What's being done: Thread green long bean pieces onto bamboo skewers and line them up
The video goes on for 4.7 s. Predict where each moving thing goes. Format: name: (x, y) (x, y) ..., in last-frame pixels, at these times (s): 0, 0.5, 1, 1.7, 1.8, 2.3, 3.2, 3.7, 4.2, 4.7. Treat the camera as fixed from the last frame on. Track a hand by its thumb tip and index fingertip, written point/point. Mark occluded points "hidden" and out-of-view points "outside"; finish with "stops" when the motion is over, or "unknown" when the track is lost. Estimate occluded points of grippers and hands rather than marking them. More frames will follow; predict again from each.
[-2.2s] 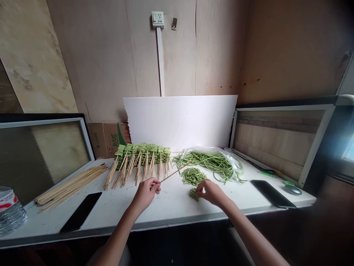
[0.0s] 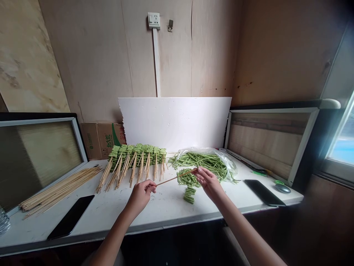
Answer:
green long bean piece: (197, 169) (198, 169) (197, 171) (194, 170) (193, 170) (188, 175) (182, 182) (181, 180) (177, 172) (177, 173)
right hand: (199, 169)/(196, 168) (200, 168)/(197, 167) (199, 170)/(197, 170) (195, 172)/(193, 171) (195, 172)/(192, 172) (189, 176)/(188, 175) (183, 181)/(182, 182) (182, 181)/(182, 178) (188, 183)/(187, 182) (191, 188)/(191, 188)

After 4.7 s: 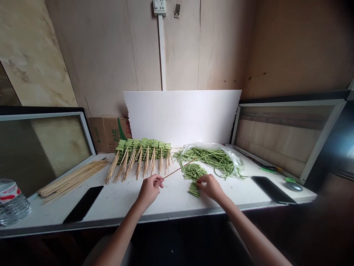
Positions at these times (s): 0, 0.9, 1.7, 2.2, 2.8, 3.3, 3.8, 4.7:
bamboo skewer: (175, 171) (181, 173) (181, 173) (180, 174) (179, 173) (178, 173) (177, 173) (182, 176)
green long bean piece: (183, 168) (186, 172) (186, 172) (185, 172) (185, 172) (185, 171) (183, 171) (186, 175)
green long bean piece: (196, 185) (206, 164) (206, 165) (205, 167) (204, 165) (203, 166) (201, 166) (191, 173)
right hand: (196, 183)/(197, 183) (208, 164)/(204, 162) (207, 165)/(204, 163) (206, 167)/(205, 164) (206, 166)/(204, 164) (205, 164)/(203, 166) (202, 167)/(202, 167) (192, 173)/(192, 175)

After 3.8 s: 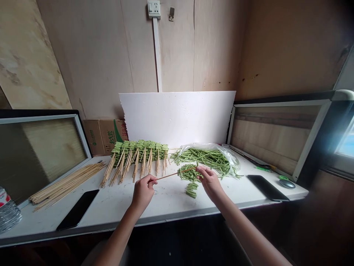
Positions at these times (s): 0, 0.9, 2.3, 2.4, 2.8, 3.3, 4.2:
green long bean piece: (197, 167) (187, 174) (182, 168) (183, 169) (185, 171) stops
green long bean piece: hidden hidden (197, 172) (198, 167) (206, 161) stops
left hand: (153, 181)/(157, 182) (160, 183)/(163, 184) (158, 180)/(161, 181) (159, 180)/(161, 180) (160, 182)/(162, 182) stops
right hand: (198, 167)/(198, 168) (189, 174)/(188, 176) (197, 172)/(196, 174) (201, 169)/(198, 170) (209, 161)/(203, 161) (207, 161)/(202, 160) (206, 163)/(201, 162)

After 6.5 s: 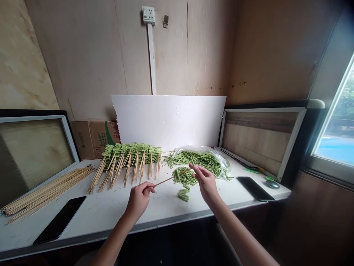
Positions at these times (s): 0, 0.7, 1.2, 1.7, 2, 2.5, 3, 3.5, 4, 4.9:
bamboo skewer: (170, 178) (172, 178) (170, 179) (172, 181) (173, 180) (175, 180) (172, 178) (173, 179) (174, 179) (167, 168)
green long bean piece: (175, 176) (176, 176) (175, 176) (175, 178) (177, 177) (177, 178) (176, 176) (176, 177) (177, 177) (171, 165)
green long bean piece: (177, 175) (178, 175) (177, 176) (177, 177) (178, 177) (179, 178) (178, 175) (178, 176) (178, 175) (173, 165)
green long bean piece: (192, 166) (192, 165) (191, 166) (190, 167) (188, 171) (182, 176) (179, 174) (180, 175) (180, 174) (174, 164)
left hand: (150, 187)/(154, 187) (150, 189)/(156, 189) (151, 188)/(155, 188) (155, 189)/(158, 192) (156, 189)/(157, 190) (155, 188)/(158, 189) (151, 188)/(156, 188) (155, 188)/(157, 189) (155, 186)/(158, 187) (152, 177)/(154, 177)
right hand: (194, 167)/(192, 166) (194, 168)/(192, 167) (193, 169)/(192, 169) (192, 169)/(192, 171) (188, 171)/(188, 174) (182, 176)/(183, 180) (179, 177)/(179, 176) (180, 177)/(180, 176) (179, 175)/(180, 181) unknown

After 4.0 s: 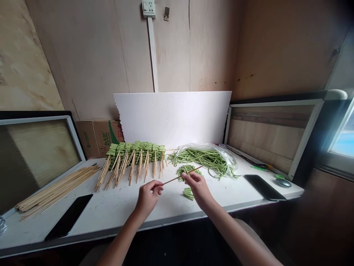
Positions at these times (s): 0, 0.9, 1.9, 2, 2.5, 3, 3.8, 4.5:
bamboo skewer: (179, 177) (171, 166) (169, 167) (168, 166) (173, 167) stops
green long bean piece: (181, 175) (175, 164) (174, 163) (173, 162) (177, 165) (178, 167) (176, 170) (175, 168)
green long bean piece: (183, 174) (177, 163) (175, 162) (175, 161) (179, 165) (180, 166) (178, 169) (177, 167)
green long bean piece: (185, 173) (179, 162) (178, 161) (177, 160) (181, 164) (182, 166) (180, 168) (179, 166)
green long bean piece: hidden hidden (191, 168) (194, 161) (197, 157) (197, 158) (195, 163) (193, 160)
left hand: (160, 185)/(163, 186) (156, 175)/(158, 176) (155, 174)/(157, 175) (154, 174)/(157, 174) (155, 175)/(158, 176) (155, 176)/(158, 177) (150, 178)/(156, 177) (150, 175)/(154, 175)

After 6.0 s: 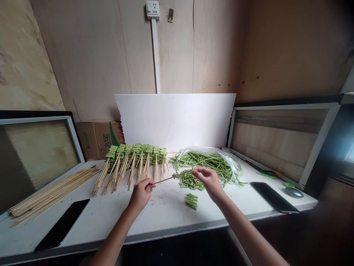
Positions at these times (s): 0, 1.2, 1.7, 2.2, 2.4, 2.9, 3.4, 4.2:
green long bean piece: (192, 171) (185, 176) (184, 176) (182, 174) stops
green long bean piece: hidden hidden hidden (192, 196) (192, 195) (192, 187) (198, 167) (197, 169)
right hand: (193, 171)/(192, 172) (184, 178)/(185, 178) (183, 177)/(184, 177) unknown

